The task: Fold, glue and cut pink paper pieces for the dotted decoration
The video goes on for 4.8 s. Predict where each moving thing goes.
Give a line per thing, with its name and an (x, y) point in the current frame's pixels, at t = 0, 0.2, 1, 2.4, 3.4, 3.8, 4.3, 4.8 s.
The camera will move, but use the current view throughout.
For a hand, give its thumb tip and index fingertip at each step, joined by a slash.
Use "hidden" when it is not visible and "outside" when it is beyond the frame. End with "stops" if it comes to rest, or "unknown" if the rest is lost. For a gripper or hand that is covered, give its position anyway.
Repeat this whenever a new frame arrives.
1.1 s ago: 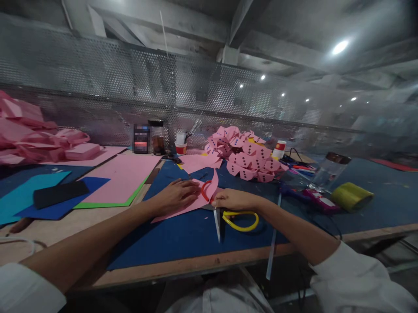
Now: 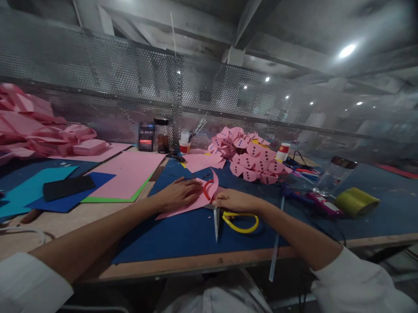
yellow-handled scissors: (231, 222) (231, 222) (229, 221) (226, 223) (223, 224) (223, 224) (221, 224) (220, 225)
right hand: (212, 204)/(223, 209) (212, 205)/(223, 209) (210, 204)/(221, 209) (207, 204)/(217, 209) (206, 205)/(214, 210) (204, 206)/(214, 210) (202, 205)/(211, 210) (201, 206)/(210, 211)

